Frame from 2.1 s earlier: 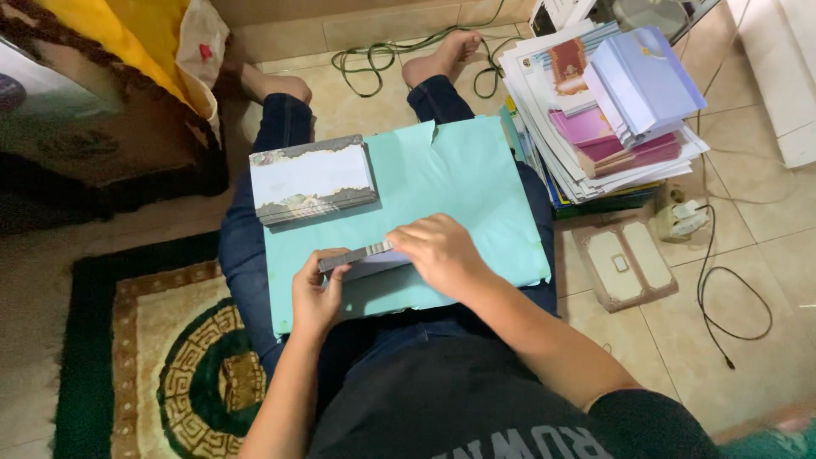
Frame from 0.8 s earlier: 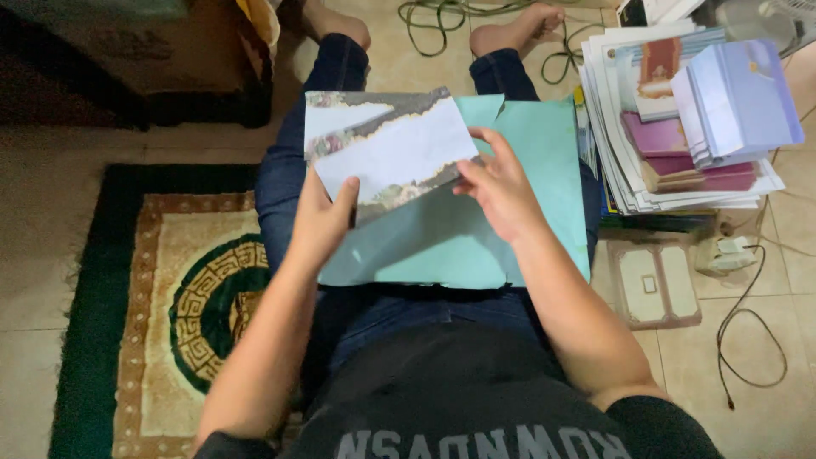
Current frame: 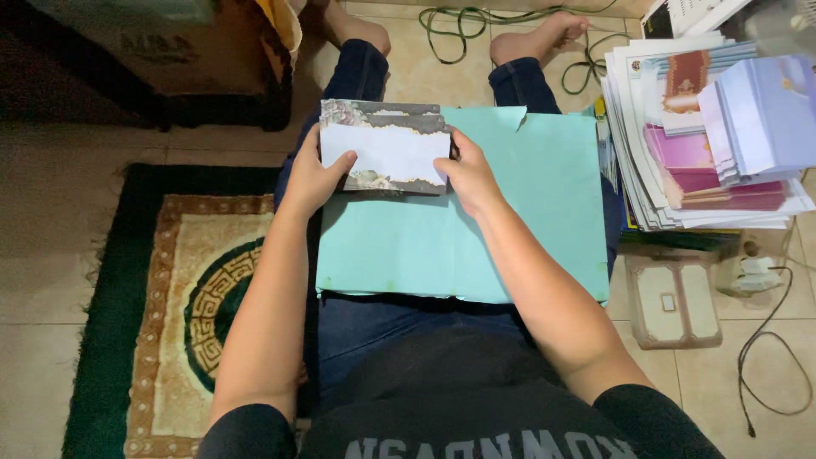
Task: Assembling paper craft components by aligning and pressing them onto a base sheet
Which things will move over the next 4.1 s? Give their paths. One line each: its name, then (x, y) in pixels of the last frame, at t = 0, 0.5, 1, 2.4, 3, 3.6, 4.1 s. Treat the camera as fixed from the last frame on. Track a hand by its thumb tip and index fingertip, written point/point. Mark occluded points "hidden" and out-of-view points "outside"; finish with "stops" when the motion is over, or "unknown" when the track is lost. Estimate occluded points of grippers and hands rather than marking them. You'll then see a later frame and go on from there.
thick stack of grey floral-bordered cards: (383, 138) (406, 169) (424, 189) (434, 190) (440, 192) (445, 196) (465, 236)
thin stack of grey floral-bordered cards: (386, 156) (408, 193) (422, 208) hidden hidden hidden hidden
left hand: (355, 153)/(320, 125) (358, 204)/(329, 170) (384, 220)/(381, 184) (410, 207)/(378, 175) (417, 211)/(385, 184) (420, 213)/(390, 190) (446, 238)/(418, 209)
right hand: (432, 163)/(440, 125) (458, 192)/(465, 148) (474, 210)/(456, 185) (460, 208)/(480, 175) (459, 212)/(479, 186) (466, 207)/(487, 179) (488, 254)/(503, 219)

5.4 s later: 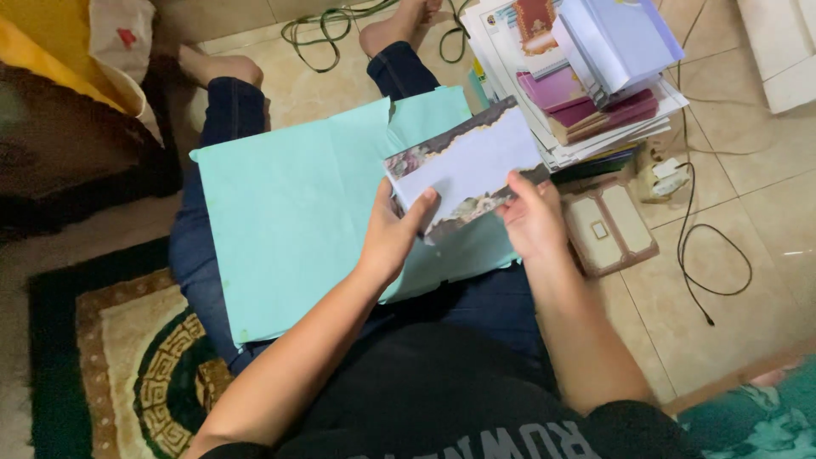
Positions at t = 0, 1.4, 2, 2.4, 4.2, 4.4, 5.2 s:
thick stack of grey floral-bordered cards: (467, 168) (627, 34) (612, 44) (622, 30) (593, 85) (575, 85) (493, 87)
stack of lavender cards: (622, 38) (622, 38) (622, 38) (622, 38) (615, 92) (615, 99) (610, 83)
left hand: (433, 188)/(413, 178) (395, 216)/(400, 209) (463, 210)/(469, 188) (583, 33)/(540, 63) (550, 65)/(522, 68) unknown
right hand: (511, 177)/(521, 176) (675, 16)/(681, 20) (664, 24)/(673, 19) (652, 23)/(672, 6) (601, 107)/(614, 123) (600, 114)/(614, 117) (651, 72)/(655, 75)

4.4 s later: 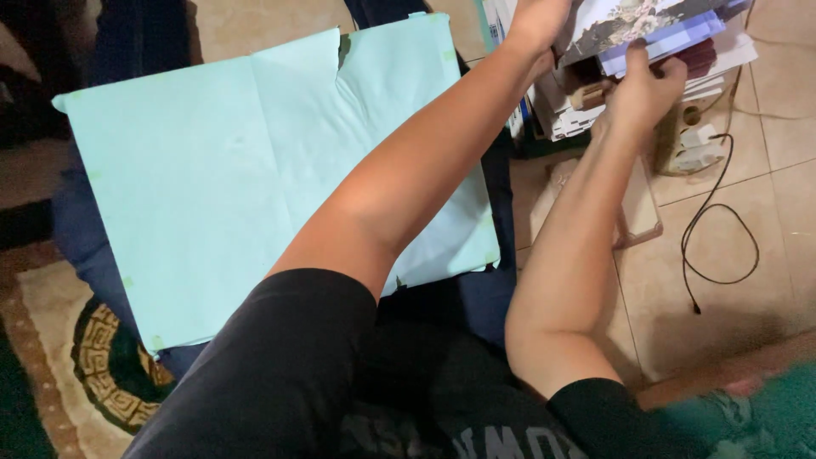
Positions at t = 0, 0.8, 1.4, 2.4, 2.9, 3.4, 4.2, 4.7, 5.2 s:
thick stack of grey floral-bordered cards: (612, 3) (499, 0) (379, 118) (396, 183) (395, 192) (462, 158) (694, 178) (748, 144) (714, 127)
stack of lavender cards: (666, 42) (660, 12) outside (742, 6) stops
right hand: (636, 49)/(653, 56) outside outside (437, 206)/(469, 138) (445, 199)/(447, 173) (496, 187)/(508, 159) (710, 213)/(701, 208) (745, 174)/(742, 168) (702, 150)/(704, 152)

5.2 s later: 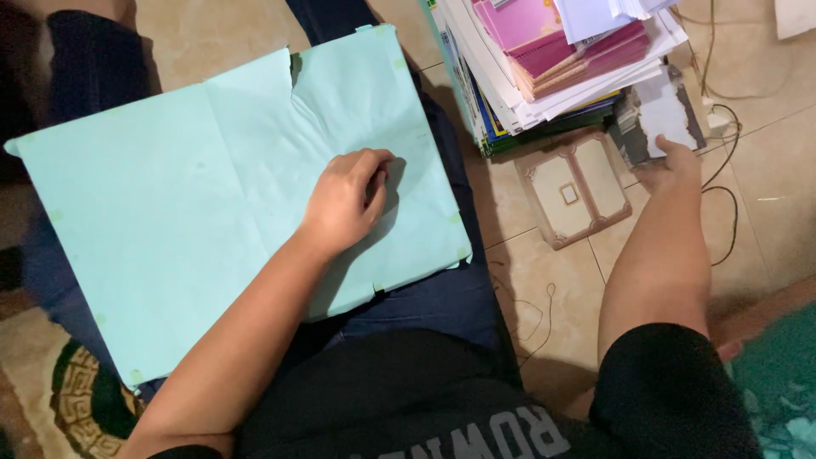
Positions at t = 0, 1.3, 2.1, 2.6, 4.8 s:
thick stack of grey floral-bordered cards: (659, 115) (639, 145) stops
stack of lavender cards: (609, 15) (621, 2) (613, 17) (371, 172) (354, 221)
left hand: (377, 178)/(389, 159) (387, 182)/(401, 170) (381, 185)/(401, 169) (244, 133)/(319, 139) (314, 233)/(309, 214)
right hand: (654, 136)/(657, 139) outside (667, 12)/outside (471, 135)/(483, 95) outside

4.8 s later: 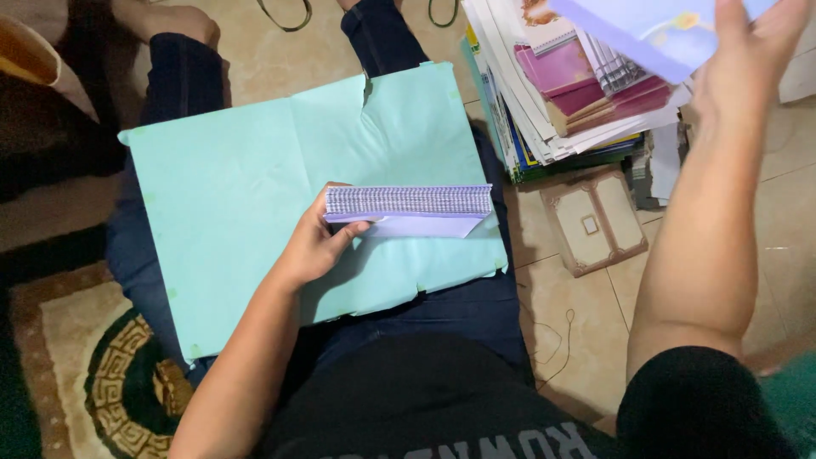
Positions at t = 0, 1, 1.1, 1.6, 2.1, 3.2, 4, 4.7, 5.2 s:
stack of lavender cards: (408, 209) (404, 216) (406, 214) (407, 201) (430, 201) (678, 253) (677, 236) stops
second stack of lavender cards: (657, 28) (404, 201) (406, 198) (408, 184) (432, 173) hidden hidden hidden hidden
stack of cream cards with pink-brown borders: (595, 223) (595, 223) (595, 223) (595, 223) (595, 223) (595, 223) (585, 213) (593, 203) (653, 221)
left hand: (366, 222)/(362, 205) (372, 234)/(316, 143) (363, 232)/(330, 148) (365, 225)/(306, 145) (395, 222)/(365, 189) (412, 202)/(423, 194) (417, 202)/(426, 195) stops
right hand: outside (435, 233)/(462, 158) (435, 229)/(462, 153) (449, 225)/(488, 156) (460, 226)/(485, 185) (683, 275)/(686, 275) (571, 242)/(600, 248) (601, 218)/(594, 228) (673, 244)/(682, 238)

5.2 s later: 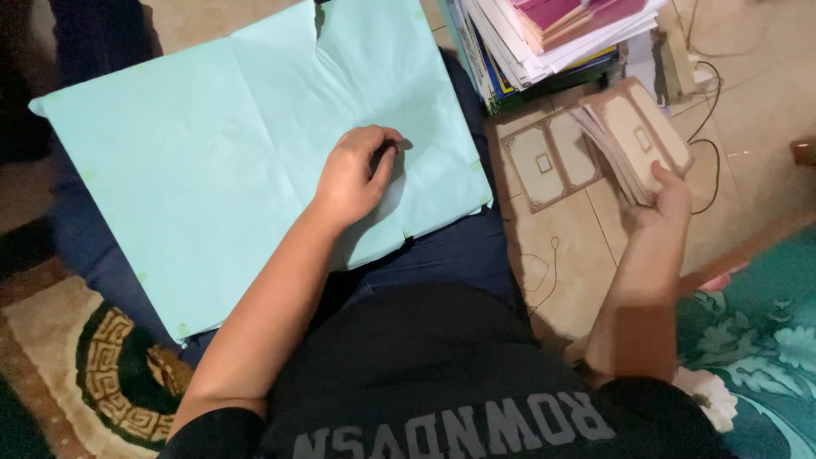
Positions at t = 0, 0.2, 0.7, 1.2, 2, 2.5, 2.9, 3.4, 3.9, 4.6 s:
stack of cream cards with pink-brown borders: (635, 138) (575, 156) (562, 143) (560, 134) (567, 132) (569, 138) outside (356, 238) (364, 257) (346, 208)
left hand: (389, 150)/(401, 144) (390, 152)/(400, 145) (386, 152)/(397, 145) (388, 153)/(399, 145) (390, 154)/(400, 143) (390, 153)/(400, 142) (391, 151)/(400, 146) (330, 203)/(324, 194) (324, 210)/(303, 149) (321, 186)/(303, 160)
right hand: (650, 162)/(658, 155) (581, 173)/(581, 177) (566, 160)/(570, 165) (562, 155)/(562, 155) (587, 143)/(577, 142) (569, 147)/(560, 154) (711, 129)/(771, 110) (429, 220)/(388, 202) (443, 166)/(453, 167) (435, 164)/(453, 115)

